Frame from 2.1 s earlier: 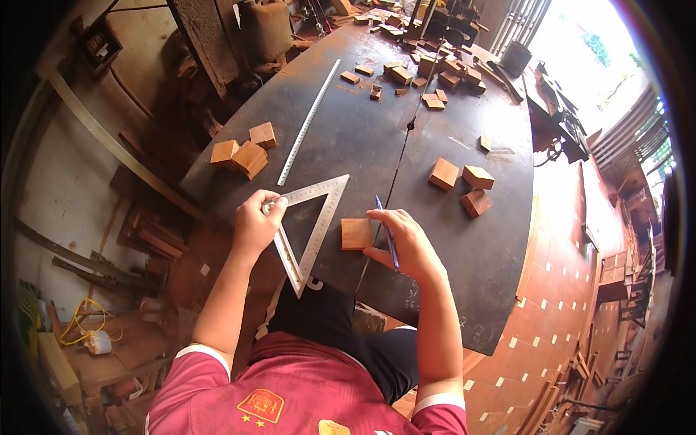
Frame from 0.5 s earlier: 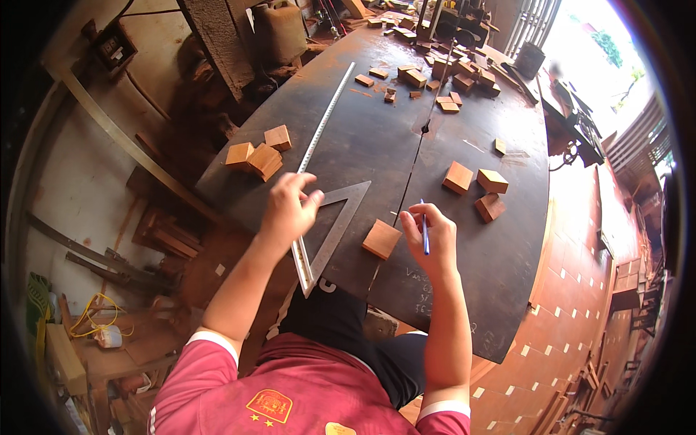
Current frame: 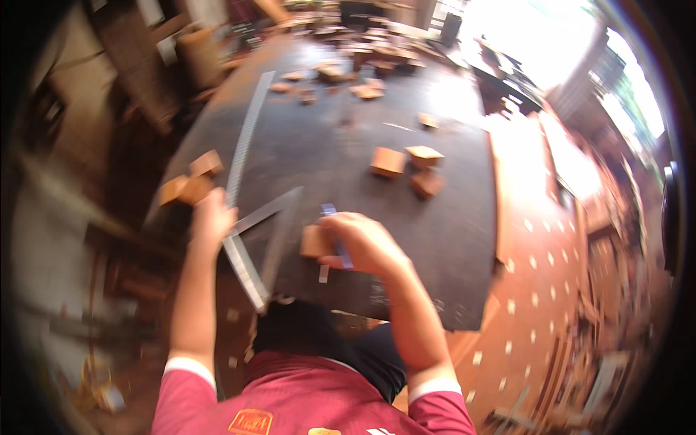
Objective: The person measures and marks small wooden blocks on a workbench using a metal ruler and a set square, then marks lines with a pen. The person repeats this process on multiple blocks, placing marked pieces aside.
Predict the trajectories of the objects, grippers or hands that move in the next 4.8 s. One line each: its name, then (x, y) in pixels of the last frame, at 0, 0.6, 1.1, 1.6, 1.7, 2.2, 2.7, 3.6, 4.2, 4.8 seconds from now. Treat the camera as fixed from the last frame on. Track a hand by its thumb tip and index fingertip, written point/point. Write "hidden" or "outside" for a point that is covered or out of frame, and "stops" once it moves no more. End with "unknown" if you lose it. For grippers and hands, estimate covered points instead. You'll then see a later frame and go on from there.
long steel ruler: (247, 136) (230, 125) (220, 134) (238, 152) (249, 149) (278, 167) (298, 183) stops
blue ballpoint pen: (337, 236) (297, 216) (294, 222) (323, 232) (325, 233) (329, 237) (329, 247) (330, 248) (331, 251) (341, 240)
small light wooden block: (316, 241) (289, 226) (282, 230) (305, 236) (307, 236) (304, 239) (306, 253) stops
left hand: (232, 210)/(222, 204) (205, 184)/(203, 180) (199, 198)/(198, 194) (230, 256)/(227, 251) (238, 264)/(235, 258) (276, 273)/(277, 271) (286, 270)/(286, 268) stops
right hand: (327, 261)/(324, 228) (289, 254)/(296, 216) (293, 248)/(293, 223) (321, 252)/(314, 222) (320, 254)/(314, 223) (319, 254)/(315, 226) (322, 269)/(314, 241) (321, 270)/(315, 240) (322, 273)/(318, 244) (318, 246)/(316, 229)

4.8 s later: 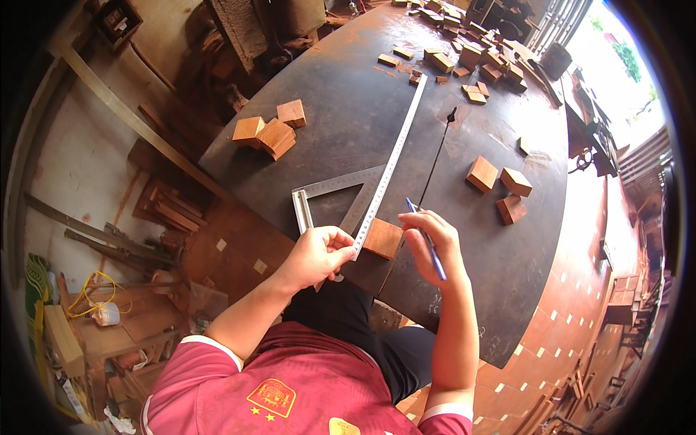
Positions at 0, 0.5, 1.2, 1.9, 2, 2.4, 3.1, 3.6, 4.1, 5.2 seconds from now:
metal triangular set square: (333, 209) (333, 209) (333, 209) (333, 209) (333, 209) (333, 209) (333, 209) (333, 209) (335, 215) (363, 216)
long steel ruler: (394, 161) (395, 156) (394, 159) (395, 158) (395, 158) (393, 159) (391, 158) (350, 106) stops
blue ballpoint pen: (426, 238) (421, 244) (411, 247) (412, 246) (412, 246) (409, 247) (425, 238) (404, 238) (400, 236) (446, 227)
left hand: (355, 250)/(354, 248) (356, 251)/(354, 250) (356, 251)/(354, 251) (356, 251)/(354, 251) (356, 252)/(354, 250) (356, 251)/(355, 251) (354, 247)/(353, 247) (305, 171)/(298, 164) (311, 196)/(293, 186) (322, 188)/(323, 202)
right hand: (402, 236)/(404, 219) (398, 233)/(399, 230) (387, 235)/(396, 238) (387, 235)/(396, 236) (387, 235)/(395, 237) (386, 235)/(395, 238) (400, 221)/(406, 227) (377, 257)/(391, 218) (379, 259)/(390, 211) (428, 209)/(430, 205)

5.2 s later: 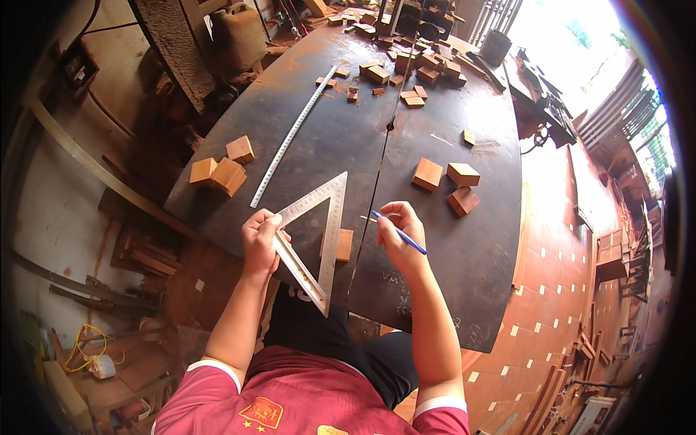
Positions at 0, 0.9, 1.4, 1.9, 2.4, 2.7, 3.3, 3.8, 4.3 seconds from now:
metal triangular set square: (314, 236) (318, 243) (319, 244) (321, 245) (320, 244) (288, 236) stops
blue ballpoint pen: (399, 232) (382, 246) (380, 245) (378, 250) (385, 261) (404, 230) (375, 240) (382, 243) (389, 237)
small light wooden block: (338, 245) (338, 245) (338, 245) (338, 245) (338, 245) (338, 245) (339, 246) (332, 256) (189, 161)
left hand: (276, 216)/(279, 229) (280, 226)/(284, 239) (281, 228)/(285, 241) (281, 229)/(285, 241) (280, 228)/(282, 240) (250, 217)/(251, 230) (276, 216)/(259, 205) (333, 273)/(322, 235) (198, 164)/(179, 157)
right hand: (378, 218)/(380, 214) (362, 239)/(365, 241) (357, 240)/(361, 241) (356, 243)/(362, 245) (364, 267)/(367, 268) (378, 215)/(376, 218) (347, 254)/(357, 227) (351, 264)/(354, 231) (359, 240)/(363, 222)

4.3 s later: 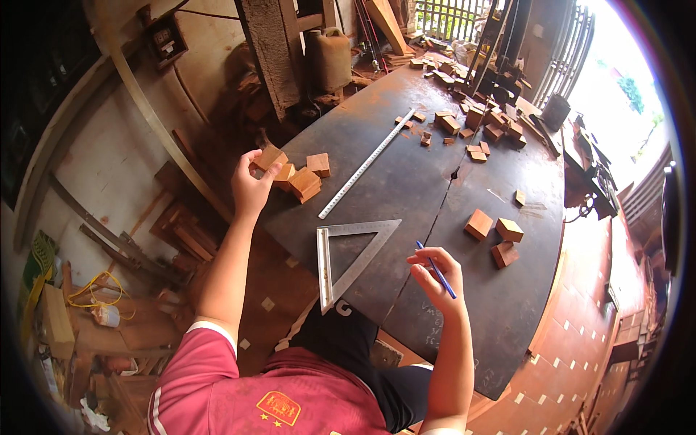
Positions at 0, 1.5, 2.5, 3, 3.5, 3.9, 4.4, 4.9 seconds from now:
blue ballpoint pen: (436, 270) (507, 264) (433, 268) (435, 268) (431, 268) (429, 271) (432, 268) (416, 277)
small light wooden block: (271, 160) (315, 154) stops
small dark reddish wooden block: (505, 254) (500, 253) (414, 267) (416, 270) (414, 270) (414, 270) (414, 270) (397, 276)
left hand: (278, 165)/(261, 154) (297, 233)/(295, 214) (317, 239)/(314, 217) (323, 238)/(319, 215) (330, 240)/(329, 239) (336, 235)/(333, 239) (330, 223)/(338, 240) (318, 221)/(333, 236)
right hand: (410, 267)/(416, 253) (491, 259)/(514, 254) (413, 285)/(429, 256) (409, 292)/(429, 253) (406, 290)/(424, 251) (405, 290)/(424, 254) (409, 287)/(425, 251) (399, 293)/(409, 260)

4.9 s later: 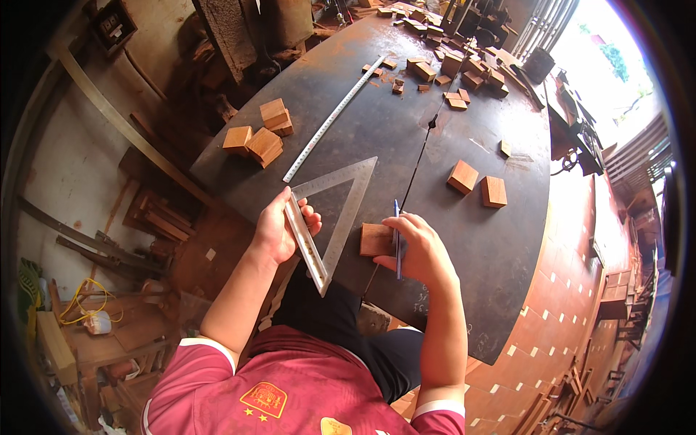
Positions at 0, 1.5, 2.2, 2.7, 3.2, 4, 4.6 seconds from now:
metal triangular set square: (332, 213) (313, 216) (321, 222) (351, 238) (374, 240) (331, 221) (315, 213)
blue ballpoint pen: (398, 239) hidden (414, 239) (420, 246) (430, 237) (433, 231) (425, 231)
left hand: (284, 186)/(302, 201) (284, 219)/(269, 236) (273, 234)/(267, 250) (322, 231)/(300, 251) (347, 235)/(345, 246) (310, 214)/(292, 239) (296, 212)/(278, 234)

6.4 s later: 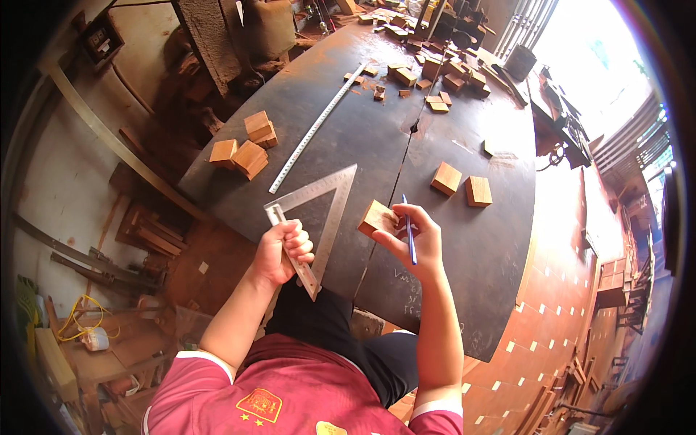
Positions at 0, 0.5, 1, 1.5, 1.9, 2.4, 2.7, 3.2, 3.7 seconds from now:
long steel ruler: (315, 125) (315, 125) (317, 117) (321, 115) (316, 123) (366, 153) (360, 145) (368, 155) (366, 167)
blue ballpoint pen: (409, 229) (402, 227) (392, 231) (376, 226) (371, 228) (371, 228) (375, 229) (377, 233) (381, 238)
small dark reddish wooden block: (380, 221) (376, 223) (370, 227) (361, 227) (361, 223) (361, 222) (362, 223) (358, 230) (359, 234)
left hand: (293, 219)/(283, 238) (272, 189)/(249, 218) (278, 183)/(269, 179) (258, 180)/(255, 179) (241, 201)/(241, 202) (277, 251)/(277, 246) (286, 253)/(286, 249) (308, 255)/(309, 252) (332, 244)/(333, 242)
right hand: (374, 233)/(392, 209) (369, 235)/(388, 209) (366, 242)/(380, 212) (359, 249)/(370, 209) (349, 250)/(367, 207) (358, 243)/(362, 212) (362, 242)/(369, 210) (367, 247)/(367, 216) (369, 252)/(370, 219)

